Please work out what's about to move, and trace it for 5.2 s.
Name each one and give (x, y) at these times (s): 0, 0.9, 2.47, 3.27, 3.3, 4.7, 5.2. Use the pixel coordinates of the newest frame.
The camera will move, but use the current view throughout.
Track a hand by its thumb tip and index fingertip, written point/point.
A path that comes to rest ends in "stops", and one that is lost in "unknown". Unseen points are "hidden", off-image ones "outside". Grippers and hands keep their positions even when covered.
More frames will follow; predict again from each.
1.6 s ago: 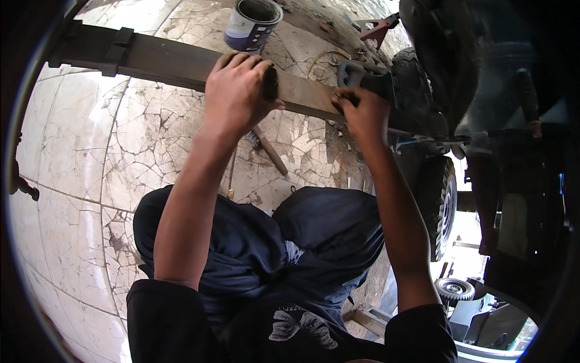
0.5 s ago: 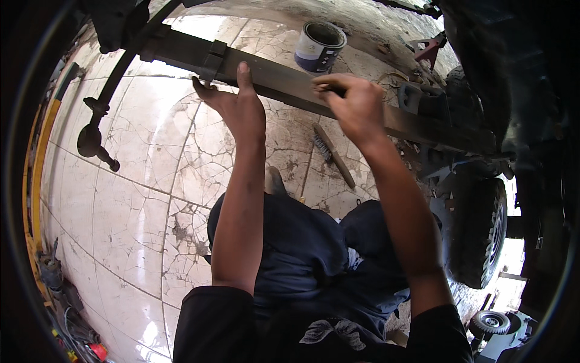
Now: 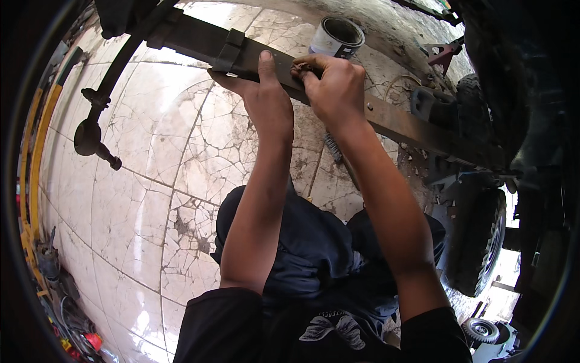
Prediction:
small folded piece of brown sandpaper: (298, 70) (308, 84) (345, 82) (322, 87) (307, 81) (277, 71) (323, 88)
left hand: (264, 51)/(210, 69) (262, 55)/(214, 68) (270, 73)/(215, 70) (271, 74)/(215, 72) (272, 74)/(216, 70) (246, 65)/(225, 61) (248, 66)/(229, 59)
right hand: (302, 71)/(297, 63) (316, 82)/(310, 72) (345, 83)/(345, 76) (331, 85)/(325, 79) (319, 80)/(313, 74) (282, 71)/(275, 65) (326, 86)/(319, 81)

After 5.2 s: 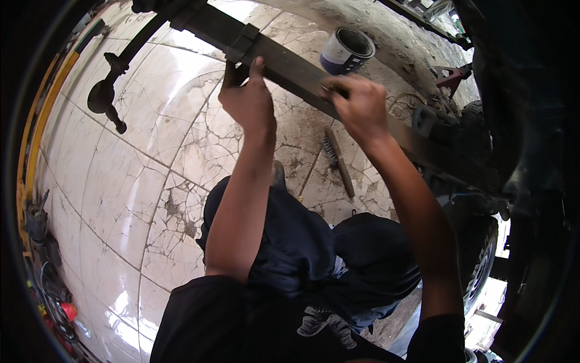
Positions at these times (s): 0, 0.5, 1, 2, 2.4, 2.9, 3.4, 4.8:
small folded piece of brown sandpaper: (326, 90) (362, 104) (324, 81) (313, 77) (351, 110) (309, 76) (283, 64) (415, 158)
left hand: (260, 60)/(243, 51) (260, 60)/(246, 54) (258, 59)/(240, 52) (259, 61)/(250, 56) (258, 62)/(247, 59) (260, 58)/(250, 57) (264, 60)/(252, 59) (343, 106)/(327, 110)
right hand: (330, 88)/(324, 83) (363, 100)/(357, 92) (327, 83)/(324, 73) (319, 79)/(315, 72) (355, 108)/(347, 100) (318, 77)/(311, 68) (294, 65)/(291, 58) (412, 157)/(418, 149)

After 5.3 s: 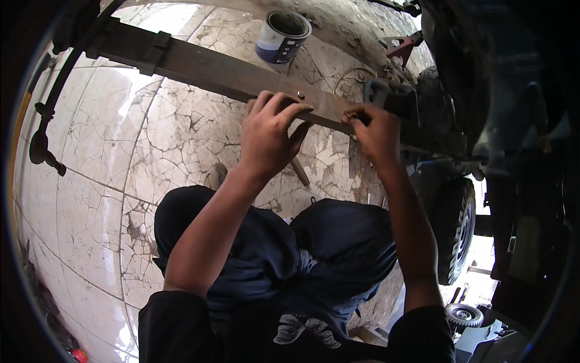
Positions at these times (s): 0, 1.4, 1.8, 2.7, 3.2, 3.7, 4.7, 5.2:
small folded piece of brown sandpaper: (350, 115) (334, 115) (336, 122) (320, 158) (293, 139) (319, 99) (319, 90) (320, 87)
left hand: (306, 123)/(308, 109) (287, 112)/(294, 102) (284, 113)/(290, 102) (317, 152)/(315, 154) (299, 146)/(297, 137) (312, 105)/(322, 98) (324, 95)/(320, 87) (325, 90)/(323, 84)
right hand: (346, 117)/(348, 110) (329, 111)/(333, 106) (334, 125)/(337, 118) (319, 163)/(331, 148) (338, 159)/(343, 140) (316, 152)/(317, 142) (306, 155)/(310, 145) (351, 156)/(379, 147)

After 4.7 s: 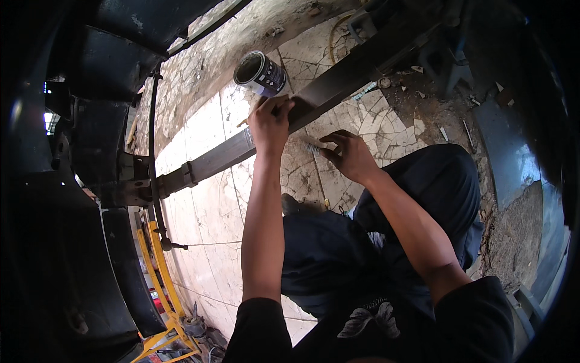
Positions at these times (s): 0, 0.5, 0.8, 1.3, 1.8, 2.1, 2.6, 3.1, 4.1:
small folded piece of brown sandpaper: (284, 105) (282, 102) (280, 104) (282, 104) (287, 100) (281, 100) (281, 105) (280, 119) (276, 113)
left hand: (289, 105)/(284, 101) (288, 100)/(283, 97) (284, 103)/(280, 100) (287, 101)/(283, 100) (292, 99)/(286, 98) (286, 98)/(282, 98) (288, 104)/(280, 101) (285, 118)/(279, 114) (282, 110)/(278, 108)
right hand: (325, 152)/(326, 140) (350, 127)/(363, 97) (361, 122)/(384, 95) (363, 123)/(382, 95) (362, 122)/(382, 94) (360, 123)/(379, 94) (355, 124)/(373, 95) (351, 122)/(370, 94) (352, 124)/(366, 98)

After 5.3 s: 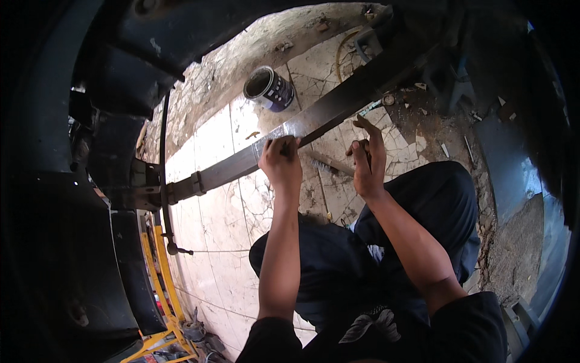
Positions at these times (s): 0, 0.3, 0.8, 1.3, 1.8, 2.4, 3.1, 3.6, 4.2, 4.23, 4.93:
small folded piece of brown sandpaper: (291, 142) (292, 124) (298, 132) (298, 133) (299, 134) (297, 123) (301, 121) (303, 129) (298, 126) (296, 117) (303, 119)
left hand: (296, 137)/(293, 136) (296, 122)/(290, 121) (302, 125)/(296, 123) (303, 125)/(297, 124) (304, 129)/(299, 128) (304, 119)/(298, 117) (307, 118)/(298, 116) (308, 122)/(302, 120) (303, 122)/(297, 119) (302, 115)/(296, 113) (307, 116)/(306, 116)
right hand: (355, 142)/(359, 119) (350, 147)/(357, 122) (353, 144)/(356, 125) (351, 142)/(348, 130) (353, 141)/(354, 126) (357, 139)/(360, 124) (357, 141)/(359, 125) (354, 139)/(356, 123) (353, 144)/(355, 128) (351, 144)/(352, 128) (355, 142)/(356, 125)

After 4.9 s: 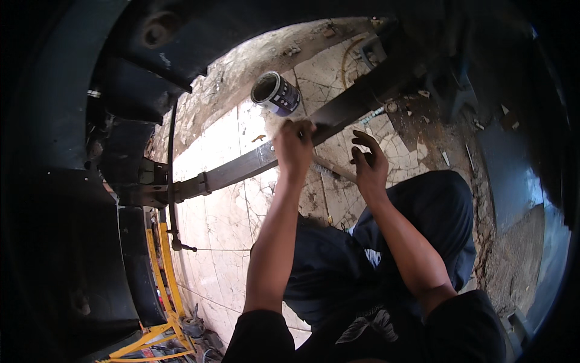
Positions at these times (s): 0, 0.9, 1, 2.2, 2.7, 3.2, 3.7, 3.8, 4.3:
small folded piece of brown sandpaper: (304, 128) (313, 180) (310, 179) (318, 180) (315, 181) (323, 180) (331, 175) (330, 177) (342, 175)
left hand: (309, 125)/(308, 125) (316, 177)/(308, 169) (316, 179)/(310, 169) (316, 185)/(309, 179) (315, 186)/(305, 185) (321, 184)/(313, 186) (329, 178)/(330, 175) (328, 180)/(327, 176) (339, 189)/(338, 173)
right hand: (354, 150)/(355, 134) (359, 153)/(359, 135) (348, 157)/(346, 142) (325, 179)/(325, 174) (322, 179)/(325, 175) (327, 175)/(330, 171) (332, 169)/(334, 166) (333, 176)/(335, 171) (345, 173)/(348, 168)

